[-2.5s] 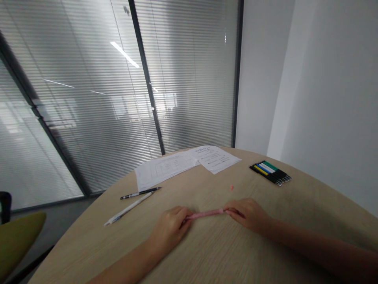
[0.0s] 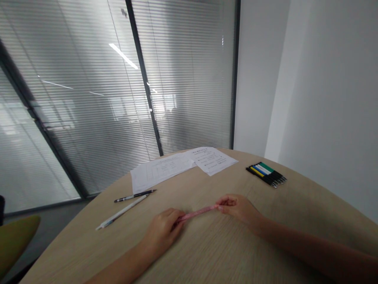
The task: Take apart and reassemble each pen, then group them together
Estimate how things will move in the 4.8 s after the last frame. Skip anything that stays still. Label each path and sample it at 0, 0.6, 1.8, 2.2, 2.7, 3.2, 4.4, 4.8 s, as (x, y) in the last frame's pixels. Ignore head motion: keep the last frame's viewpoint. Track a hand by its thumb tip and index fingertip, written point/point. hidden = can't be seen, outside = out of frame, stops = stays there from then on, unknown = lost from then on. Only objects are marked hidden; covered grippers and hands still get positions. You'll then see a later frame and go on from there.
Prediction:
small pink pen tip cone: (219, 206) (222, 206) (222, 208) (223, 209) (222, 208) (223, 213) stops
right hand: (216, 209)/(216, 207) (217, 208)/(219, 207) (219, 205)/(217, 206) (219, 210)/(222, 214) (219, 207)/(220, 214) (219, 210)/(224, 222) (217, 212)/(219, 213) (220, 210)/(224, 222)

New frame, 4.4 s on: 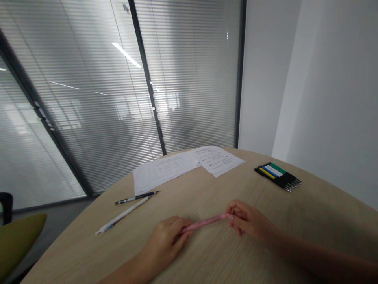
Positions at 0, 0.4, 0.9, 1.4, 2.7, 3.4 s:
pink pen: (204, 222) (206, 225) (204, 224) (206, 227) (209, 258) (252, 204)
small pink pen tip cone: (230, 216) (231, 219) (230, 217) (230, 218) hidden (238, 167)
left hand: (189, 230)/(193, 230) (192, 233)/(196, 232) (190, 231)/(194, 230) (192, 234)/(195, 232) (218, 282)/(215, 256) (204, 272)/(210, 233)
right hand: (225, 219)/(227, 219) (228, 216)/(233, 229) (226, 217)/(226, 223) (229, 218)/(233, 230) (234, 249)/(218, 242) (245, 189)/(240, 182)

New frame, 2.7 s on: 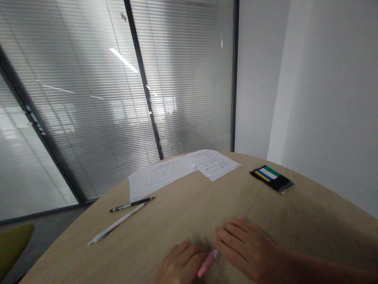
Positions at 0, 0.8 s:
pink pen: (206, 265) (247, 208)
left hand: outside/(212, 263) (201, 280)/(207, 239)
right hand: (230, 255)/(215, 248) (240, 194)/(235, 186)

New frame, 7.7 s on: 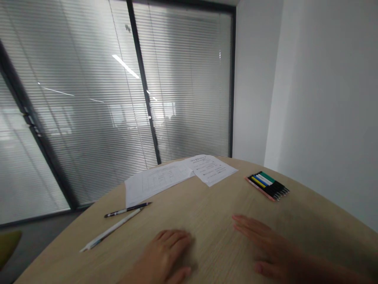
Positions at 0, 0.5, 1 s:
left hand: (189, 271)/(194, 243) (118, 211)/(127, 210) (119, 215)/(121, 217)
right hand: (254, 270)/(234, 228) (256, 279)/(232, 241) (256, 277)/(234, 244)

